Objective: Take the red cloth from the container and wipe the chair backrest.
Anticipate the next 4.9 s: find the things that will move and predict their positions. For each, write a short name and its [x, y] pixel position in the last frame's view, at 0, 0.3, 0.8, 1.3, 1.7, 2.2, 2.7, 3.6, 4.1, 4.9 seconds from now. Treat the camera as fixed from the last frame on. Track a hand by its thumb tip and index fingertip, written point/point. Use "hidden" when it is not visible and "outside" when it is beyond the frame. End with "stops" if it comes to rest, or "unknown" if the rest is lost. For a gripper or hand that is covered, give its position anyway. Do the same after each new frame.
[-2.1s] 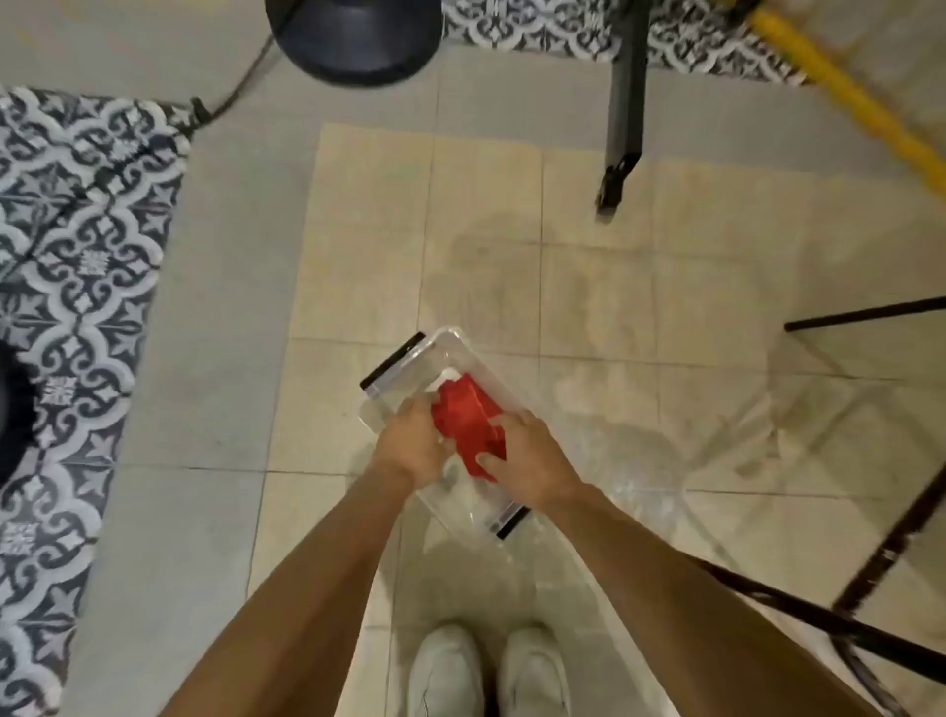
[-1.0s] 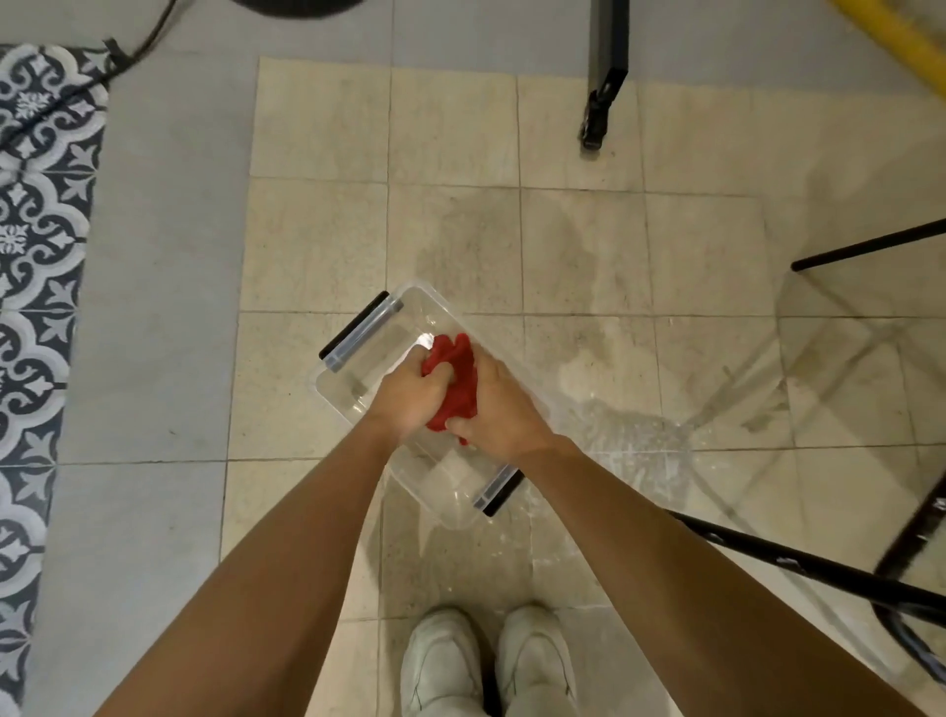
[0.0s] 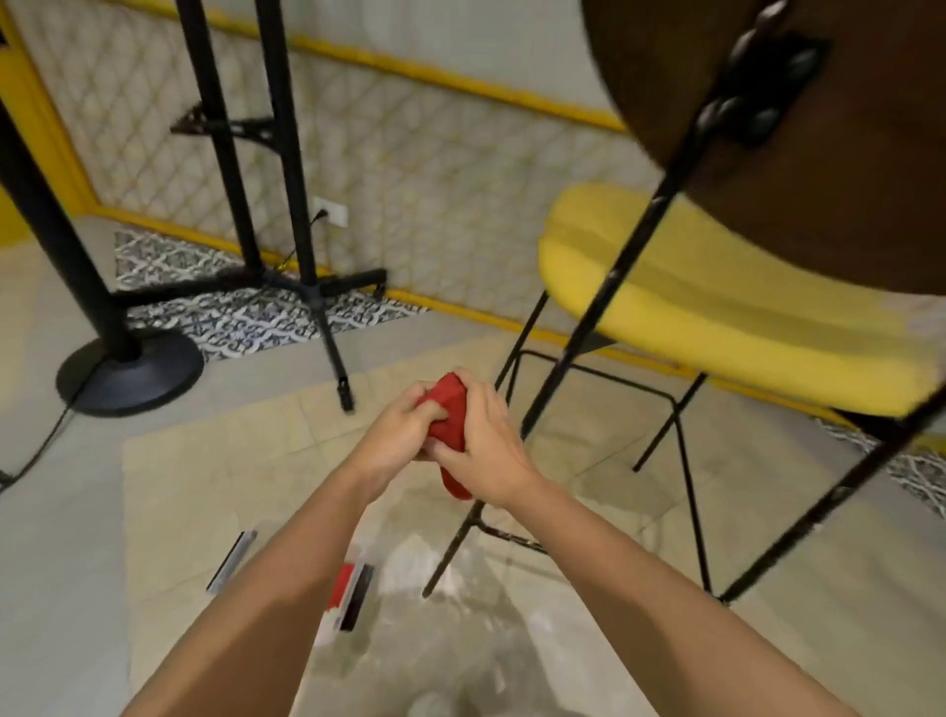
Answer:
red cloth: [448, 418] [544, 354] [748, 168] [829, 22] [747, 62] [757, 29] [742, 94] [712, 63] [717, 100] [738, 123]
left hand: [440, 408]/[458, 391] [536, 334]/[556, 323] [729, 135]/[685, 138] [686, 50]/[657, 21] [660, 63]/[658, 28] [684, 61]/[665, 4] [675, 74]/[667, 10] [614, 117]/[620, 58] [635, 122]/[642, 59] [641, 133]/[639, 74]
right hand: [424, 436]/[454, 364] [523, 376]/[557, 280] [740, 175]/[765, 102] [807, 57]/outside [768, 98]/[771, 43] [772, 72]/outside [763, 131]/[754, 67] [749, 103]/[738, 35] [767, 125]/[727, 83] [793, 150]/[765, 84]

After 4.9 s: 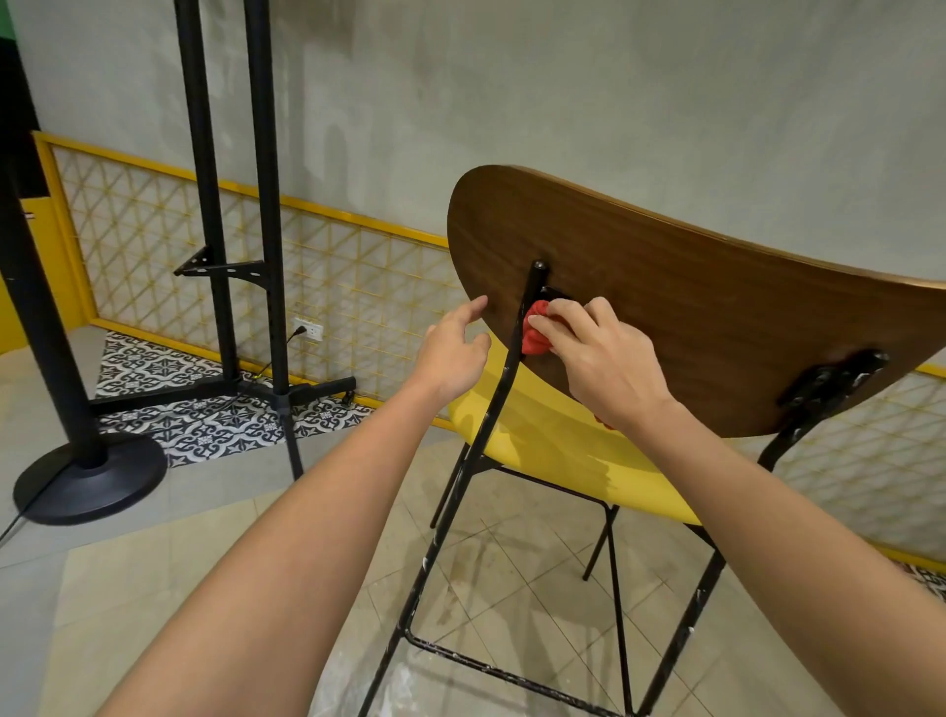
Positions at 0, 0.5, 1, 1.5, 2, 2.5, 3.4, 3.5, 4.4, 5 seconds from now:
red cloth: [535, 331] [512, 293] [511, 302] [529, 280] [512, 322] [497, 360] [494, 376] [494, 378] [524, 355] [531, 268]
left hand: [482, 331]/[484, 293] [484, 334]/[484, 298] [477, 323]/[480, 283] [479, 324]/[482, 281] [469, 343]/[473, 302] [464, 366]/[464, 329] [460, 382]/[462, 349] [460, 382]/[462, 350] [483, 344]/[489, 327] [497, 322]/[493, 283]
right hand: [571, 348]/[545, 312] [539, 309]/[518, 280] [536, 323]/[515, 288] [558, 303]/[533, 261] [535, 350]/[510, 318] [518, 382]/[501, 363] [522, 399]/[498, 371] [525, 403]/[499, 374] [552, 367]/[528, 341] [556, 289]/[538, 248]

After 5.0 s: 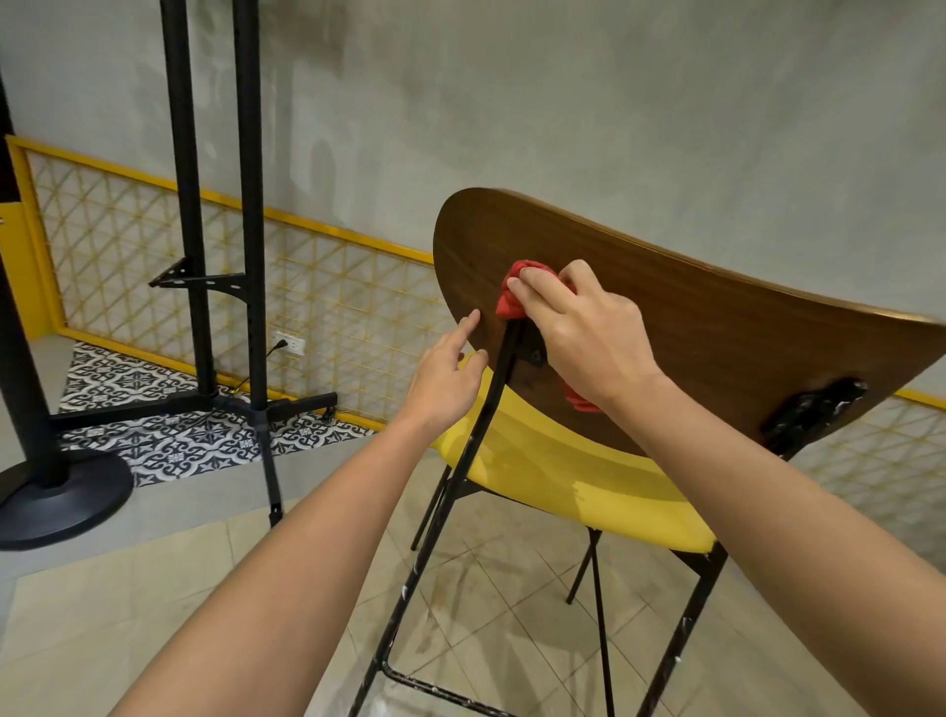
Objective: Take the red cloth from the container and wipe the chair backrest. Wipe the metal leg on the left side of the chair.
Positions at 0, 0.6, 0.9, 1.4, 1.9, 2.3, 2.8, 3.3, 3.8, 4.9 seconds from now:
red cloth: [519, 293] [484, 393] [477, 391] [468, 414] [461, 441] [463, 434] [462, 455] [456, 479] [441, 498] [432, 508]
left hand: [483, 345]/[479, 305] [446, 404]/[454, 374] [442, 423]/[451, 400] [441, 449]/[450, 417] [430, 469]/[444, 415] [427, 475]/[440, 429] [430, 475]/[439, 439] [425, 490]/[433, 457] [433, 446]/[438, 449] [434, 496]/[439, 493]
right hand: [543, 314]/[525, 273] [507, 418]/[491, 397] [498, 410]/[485, 390] [491, 426]/[479, 412] [488, 460]/[474, 441] [488, 455]/[473, 433] [491, 471]/[466, 450] [486, 493]/[456, 473] [440, 466]/[447, 418] [479, 537]/[480, 468]

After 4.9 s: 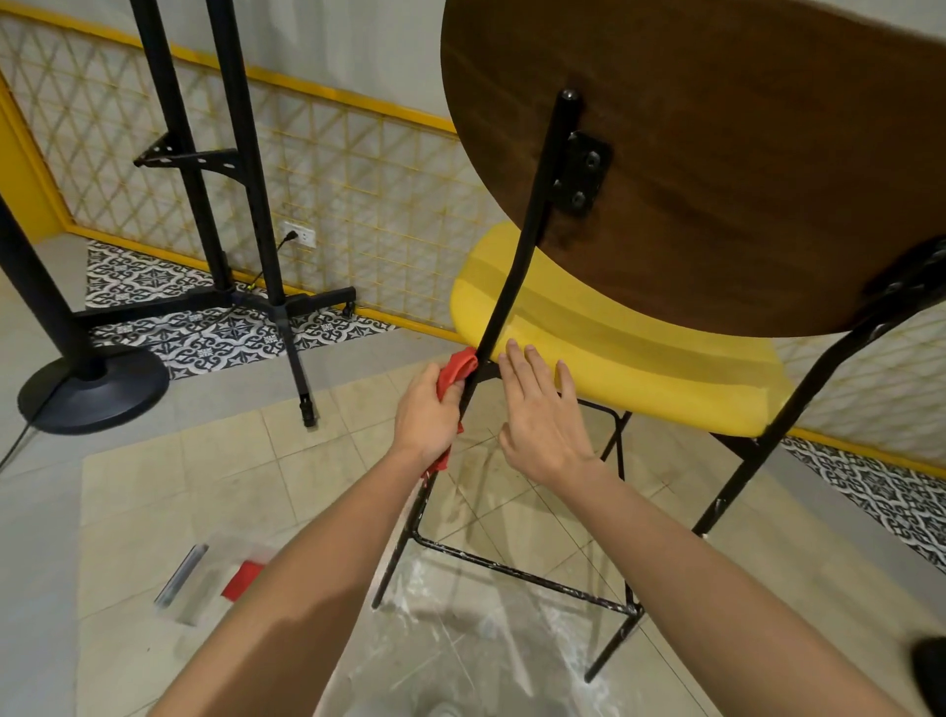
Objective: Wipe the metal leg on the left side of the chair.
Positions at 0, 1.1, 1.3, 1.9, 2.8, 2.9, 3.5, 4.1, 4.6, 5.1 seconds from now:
red cloth: [452, 390] [447, 421] [457, 384] [484, 360] [452, 436] [457, 420] [473, 429] [458, 425] [430, 444] [421, 470]
left hand: [455, 378]/[460, 375] [453, 404]/[460, 413] [460, 371]/[467, 386] [489, 351]/[480, 308] [454, 411]/[448, 385] [457, 397]/[450, 371] [469, 452]/[483, 420] [452, 442]/[470, 413] [434, 422]/[445, 399] [427, 444]/[434, 431]
right hand: [503, 419]/[504, 347] [512, 431]/[512, 359] [515, 429]/[521, 355] [527, 422]/[533, 346] [500, 459]/[494, 407] [500, 458]/[494, 405] [508, 457]/[505, 405] [498, 454]/[495, 402] [478, 453]/[472, 398] [472, 466]/[468, 409]

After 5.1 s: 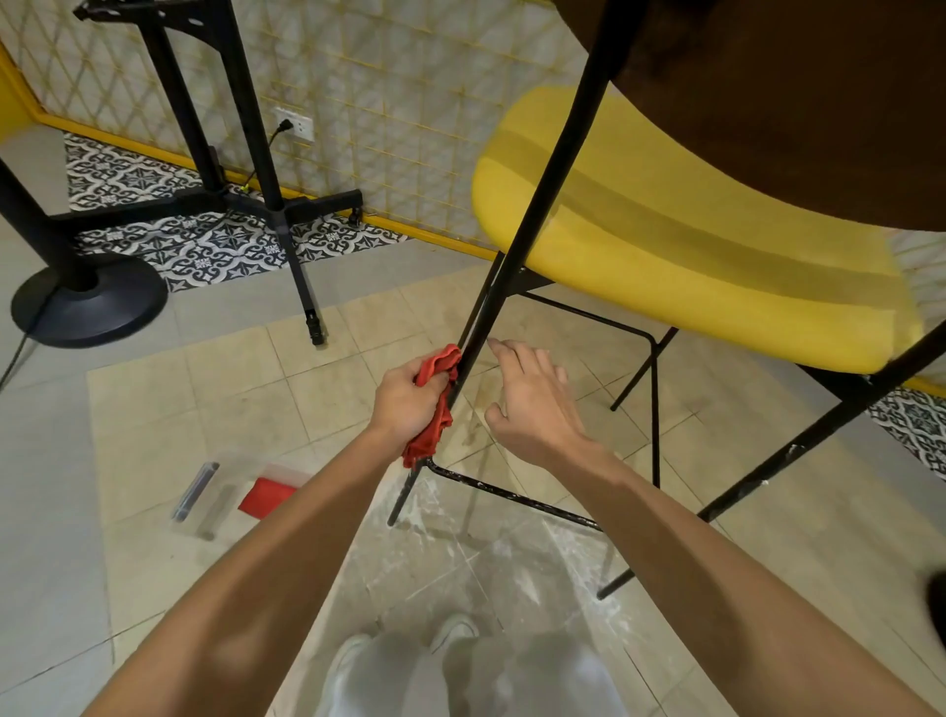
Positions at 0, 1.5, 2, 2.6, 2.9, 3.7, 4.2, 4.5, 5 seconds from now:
red cloth: [435, 401] [455, 439] [473, 401] [463, 406] [466, 417] [496, 369] [481, 366] [461, 383] [434, 402]
left hand: [443, 370]/[450, 355] [444, 389]/[470, 401] [410, 370]/[418, 366] [413, 374]/[421, 358] [426, 377]/[429, 363] [422, 378]/[431, 362] [420, 382]/[428, 369] [409, 388]/[418, 377] [391, 403]/[404, 389]
right hand: [496, 398]/[492, 330] [442, 422]/[471, 385] [473, 365]/[503, 343] [459, 366]/[459, 373] [454, 379]/[458, 378] [488, 367]/[505, 338] [477, 376]/[473, 348] [480, 423]/[451, 372] [457, 417]/[427, 387]

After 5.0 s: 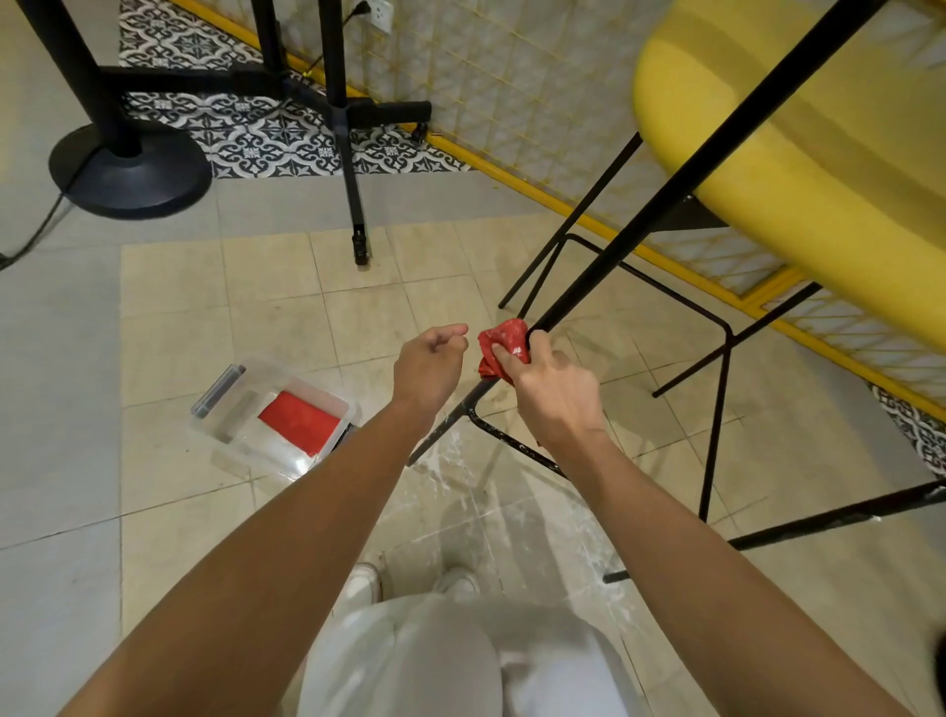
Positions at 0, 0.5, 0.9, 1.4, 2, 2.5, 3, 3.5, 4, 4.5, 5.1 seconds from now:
red cloth: [504, 349] [501, 365] [511, 355] [520, 360] [566, 386] [507, 412] [499, 416] [494, 413] [473, 448] [462, 394] [475, 396]
left hand: [457, 341]/[472, 327] [466, 347]/[479, 335] [478, 342]/[486, 338] [476, 347]/[487, 337] [481, 343]/[493, 328] [468, 346]/[482, 335] [475, 354]/[489, 345] [466, 361]/[481, 354] [496, 407]/[490, 412] [460, 355]/[464, 355] [478, 363]/[480, 361]
right hand: [527, 371]/[499, 330] [539, 406]/[503, 373] [536, 388]/[506, 356] [533, 382]/[509, 352] [563, 359]/[583, 328] [502, 369]/[518, 356] [492, 375]/[511, 364] [494, 372]/[505, 370] [470, 439]/[476, 406] [509, 390]/[515, 381] [526, 367]/[498, 373]

